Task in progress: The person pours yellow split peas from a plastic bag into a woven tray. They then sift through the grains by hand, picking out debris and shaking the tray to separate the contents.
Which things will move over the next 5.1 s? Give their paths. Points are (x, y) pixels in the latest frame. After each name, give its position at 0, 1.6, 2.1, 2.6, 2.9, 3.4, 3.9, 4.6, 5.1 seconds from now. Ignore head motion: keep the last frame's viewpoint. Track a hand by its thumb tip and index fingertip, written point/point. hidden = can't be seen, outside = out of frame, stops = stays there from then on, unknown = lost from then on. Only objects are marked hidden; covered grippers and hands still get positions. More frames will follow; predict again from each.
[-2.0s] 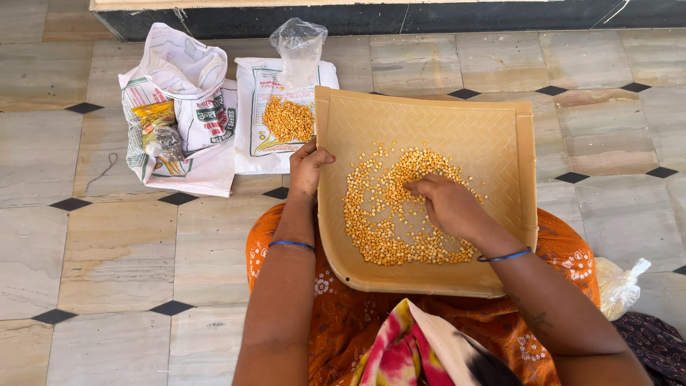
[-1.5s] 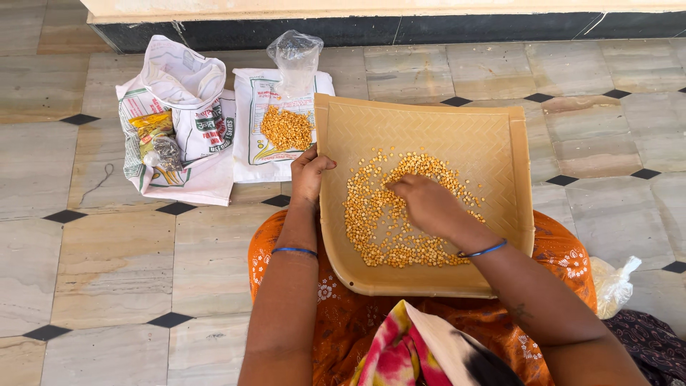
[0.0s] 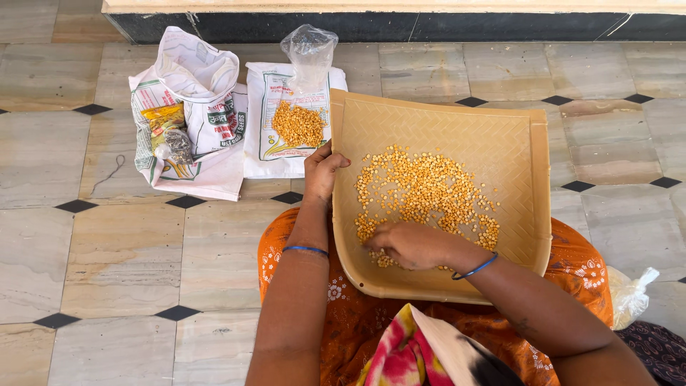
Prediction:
batch of yellow split peas: (423, 200) (409, 214) (409, 214) (409, 214) (409, 214) (412, 209) (418, 209) stops
right hand: (392, 249)/(367, 243) (433, 189)/(432, 171) (439, 189)/(431, 172) (439, 188)/(432, 170) (440, 191)/(432, 169) (441, 198)/(421, 189) (471, 180)/(458, 158) (422, 207)/(402, 192) (424, 194)/(425, 168)

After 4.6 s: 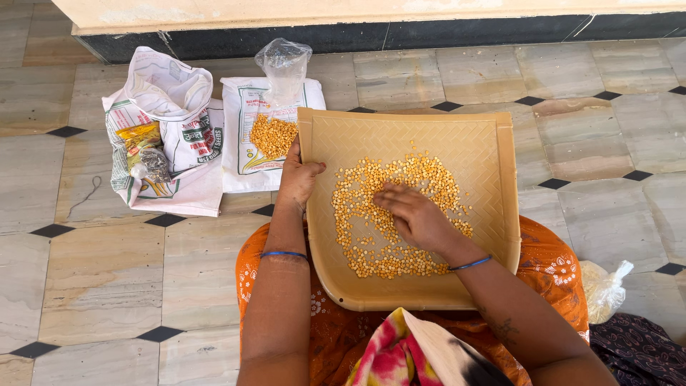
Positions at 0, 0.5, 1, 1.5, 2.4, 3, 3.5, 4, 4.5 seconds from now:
batch of yellow split peas: (397, 214) (396, 216) (401, 209) (403, 209) stops
right hand: (397, 214)/(377, 200) (399, 202)/(399, 175) (362, 267)/(343, 242) (358, 267)/(347, 221) (416, 269)/(395, 272) (397, 251)/(375, 243) (441, 267)/(432, 266) (405, 239)/(385, 229) (408, 244)/(390, 226)

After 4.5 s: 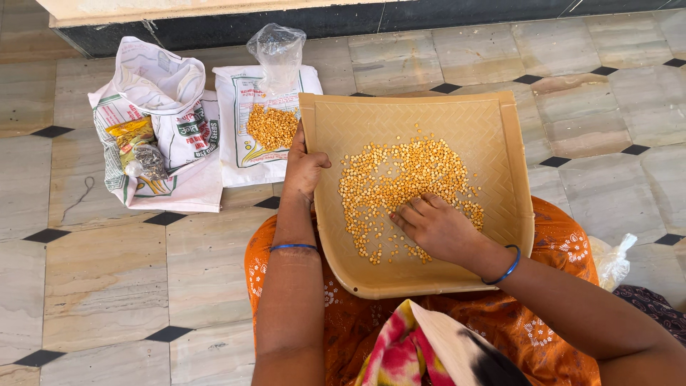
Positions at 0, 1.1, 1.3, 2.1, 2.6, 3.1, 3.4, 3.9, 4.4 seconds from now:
right hand: (414, 232)/(394, 214) (413, 215)/(400, 188) (411, 198)/(397, 170) (428, 158)/(401, 135) (428, 151)/(405, 139) (420, 159)/(400, 157) (419, 165)/(401, 166) stops

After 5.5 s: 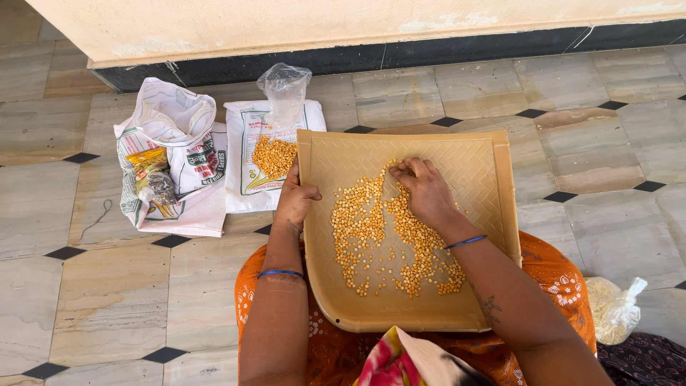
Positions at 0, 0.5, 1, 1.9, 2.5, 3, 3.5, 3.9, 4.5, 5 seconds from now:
tan woven-pattern winnowing tray: (409, 231) (408, 230) (407, 231) (406, 232) (404, 232) (395, 231) (394, 230) (394, 232) stops
right hand: (414, 186)/(392, 171) (420, 182)/(407, 181) (423, 179)/(404, 164) (414, 180)/(407, 141) (425, 184)/(408, 153) (459, 182)/(453, 176) (461, 169)/(447, 131) (451, 171)/(440, 159) (457, 165)/(446, 130) (419, 204)/(401, 193)

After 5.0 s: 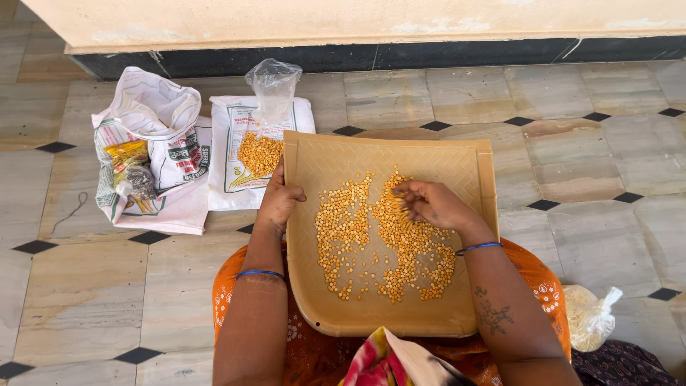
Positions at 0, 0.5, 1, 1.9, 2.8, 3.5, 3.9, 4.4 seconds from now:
tan woven-pattern winnowing tray: (390, 235) (389, 231) (390, 224) (397, 215) stops
batch of yellow split peas: (384, 235) (382, 233) (379, 225) (374, 216) (376, 219) (381, 223) stops
right hand: (413, 205)/(394, 193) (430, 182)/(413, 175) (396, 225)/(377, 219) (360, 284)/(358, 283) (369, 274)/(377, 260) (394, 222)/(386, 216) (394, 287)/(390, 285) (388, 267)/(393, 255)

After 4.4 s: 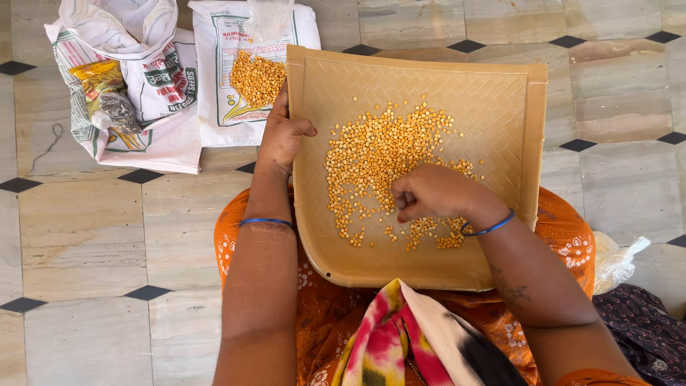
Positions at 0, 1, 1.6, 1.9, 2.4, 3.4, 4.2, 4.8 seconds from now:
right hand: (403, 223)/(409, 210) (437, 135)/(443, 125) (426, 134)/(442, 128) (432, 143)/(443, 135) (431, 143)/(417, 127) (431, 140)/(446, 129) (446, 125)/(460, 117) (451, 121)/(468, 116)

